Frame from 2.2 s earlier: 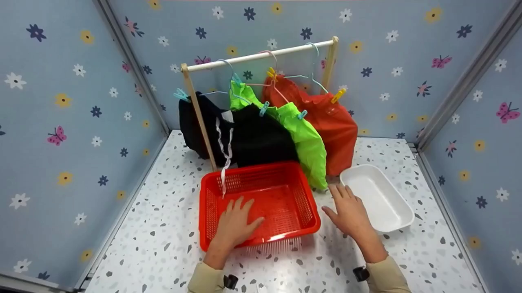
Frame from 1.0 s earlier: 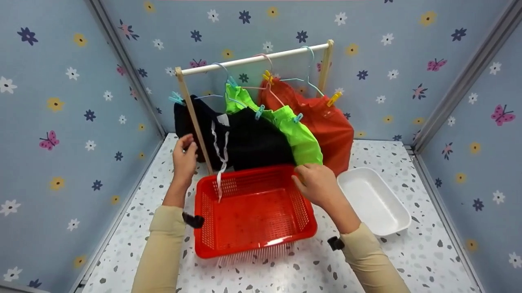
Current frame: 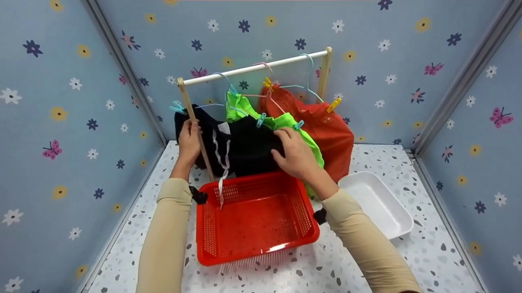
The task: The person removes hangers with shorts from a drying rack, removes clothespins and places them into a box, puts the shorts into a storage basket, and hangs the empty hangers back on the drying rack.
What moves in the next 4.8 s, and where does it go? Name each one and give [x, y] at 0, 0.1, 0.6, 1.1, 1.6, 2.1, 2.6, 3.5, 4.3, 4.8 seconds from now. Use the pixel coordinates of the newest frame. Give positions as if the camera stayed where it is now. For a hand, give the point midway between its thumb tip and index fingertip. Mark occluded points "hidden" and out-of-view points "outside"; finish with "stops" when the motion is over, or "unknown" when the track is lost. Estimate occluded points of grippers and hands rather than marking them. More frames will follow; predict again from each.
black shorts with white drawstring: [238, 146] [238, 146] [239, 145] [238, 147] [241, 147] [253, 142] [273, 149] [271, 175] [275, 181] [276, 191]
blue wire hanger: [227, 101] [227, 101] [227, 100] [225, 100] [227, 100] [235, 92] [249, 100] [276, 103] [281, 125] [281, 140]
turquoise clothespin: [261, 120] [261, 120] [261, 119] [258, 122] [261, 120] [274, 111] [297, 112] [331, 121] [332, 137] [330, 152]
turquoise clothespin: [177, 107] [177, 107] [177, 107] [177, 105] [183, 108] [194, 98] [204, 117] [188, 123] [200, 142] [203, 155]
right hand: [267, 138] [265, 136] [260, 129] [258, 128] [258, 127] [272, 119] [299, 121] [329, 135] [329, 148] [327, 162]

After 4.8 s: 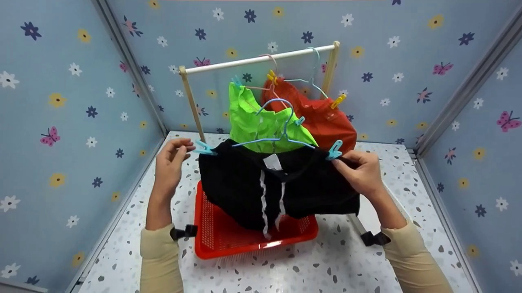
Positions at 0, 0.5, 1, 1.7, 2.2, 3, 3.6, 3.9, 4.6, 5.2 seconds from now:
black shorts with white drawstring: [277, 187] [277, 191] [274, 198] [271, 207] [268, 212] [267, 217] stops
blue wire hanger: [285, 136] [285, 144] [284, 156] [284, 166] [285, 173] [281, 182] [281, 183] stops
turquoise clothespin: [334, 151] [333, 159] [330, 168] [326, 179] [321, 184] [314, 191] [315, 195] [317, 194] [338, 189] [354, 186]
turquoise clothespin: [204, 148] [206, 154] [205, 167] [204, 179] [207, 190] [204, 200] [203, 203] stops
left hand: [181, 139] [195, 150] [200, 158] [211, 184] [209, 190] [206, 198] stops
right hand: [330, 160] [329, 167] [327, 175] [321, 187] [315, 188] [310, 185] [313, 188] [316, 187] [332, 177] [347, 173]

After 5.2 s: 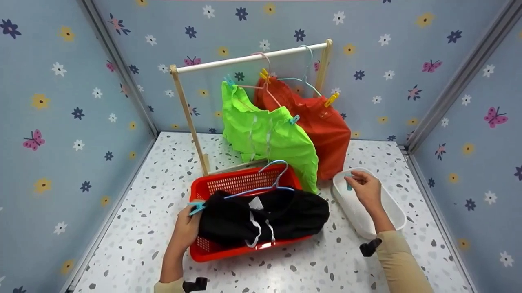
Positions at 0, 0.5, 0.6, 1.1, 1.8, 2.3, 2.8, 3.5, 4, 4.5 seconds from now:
black shorts with white drawstring: [263, 217] [262, 218] [263, 218] [264, 218] [264, 218] [263, 216] [260, 211] [263, 211] [269, 209] [276, 210]
blue wire hanger: [275, 186] [275, 185] [275, 185] [275, 184] [277, 183] [279, 180] [272, 167] [279, 166] [289, 167] [297, 168]
turquoise clothespin: [197, 208] [197, 209] [197, 209] [198, 208] [199, 208] [200, 204] [199, 192] [203, 189] [214, 187] [224, 185]
left hand: [199, 201] [199, 202] [199, 203] [200, 203] [201, 206] [203, 203] [198, 196] [203, 197] [212, 195] [222, 193]
right hand: [342, 171] [344, 167] [344, 167] [346, 174] [346, 174] [349, 172] [356, 170] [343, 168] [328, 170] [317, 174]

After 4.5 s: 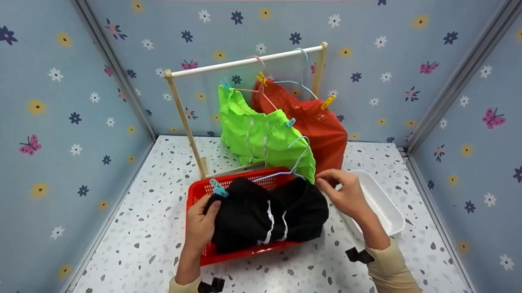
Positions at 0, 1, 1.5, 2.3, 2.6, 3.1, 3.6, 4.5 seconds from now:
black shorts with white drawstring: [271, 214] [274, 219] [278, 224] [280, 230] [281, 232] [283, 234] [285, 233] [287, 231]
blue wire hanger: [292, 172] [319, 181] [327, 191] [327, 194] [329, 196] [329, 199] stops
turquoise clothespin: [219, 189] [238, 193] [250, 197] [255, 199] [256, 200] [256, 202] [259, 204] [270, 207]
left hand: [216, 197] [234, 198] [245, 202] [249, 204] [251, 205] [250, 207] [249, 208] [245, 208]
right hand: [312, 177] [279, 191] [267, 190] [250, 194] [249, 196] [249, 200] [252, 199] [264, 203]

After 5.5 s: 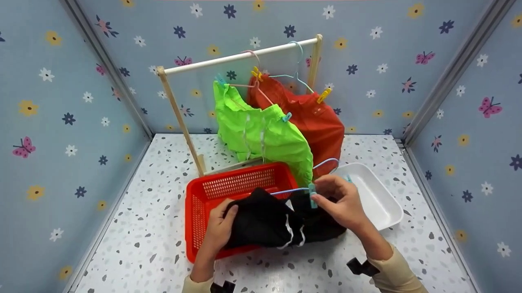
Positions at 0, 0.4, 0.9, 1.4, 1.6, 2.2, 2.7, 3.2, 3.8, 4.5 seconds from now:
blue wire hanger: [312, 186] [313, 187] [307, 186] [301, 185] [301, 185] [298, 183] [289, 182] [284, 179] stops
turquoise clothespin: [313, 196] [331, 193] [349, 184] [359, 178] [360, 178] [357, 171] [358, 174] [359, 174] [357, 177] [361, 184]
left hand: [234, 202] [231, 203] [226, 203] [224, 205] [223, 206] [221, 208] [217, 210] stops
right hand: [308, 186] [327, 183] [345, 174] [353, 166] [355, 164] [351, 158] [349, 163] [350, 168] stops

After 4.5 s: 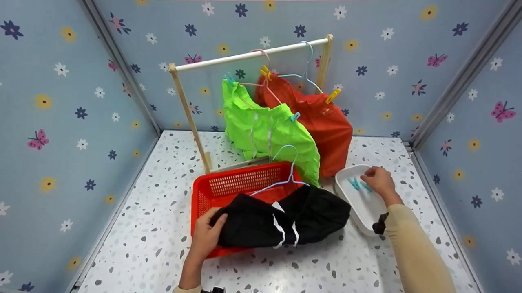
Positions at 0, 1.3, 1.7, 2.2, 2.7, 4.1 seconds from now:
black shorts with white drawstring: [284, 220] [283, 220] [283, 220] [283, 221] [281, 221] [265, 213]
blue wire hanger: [290, 179] [289, 179] [289, 181] [287, 181] [286, 183] [244, 180]
left hand: [222, 209] [221, 209] [221, 209] [221, 209] [221, 209] [208, 201]
right hand: [357, 172] [347, 170] [339, 188] [333, 192] [325, 196] [297, 176]

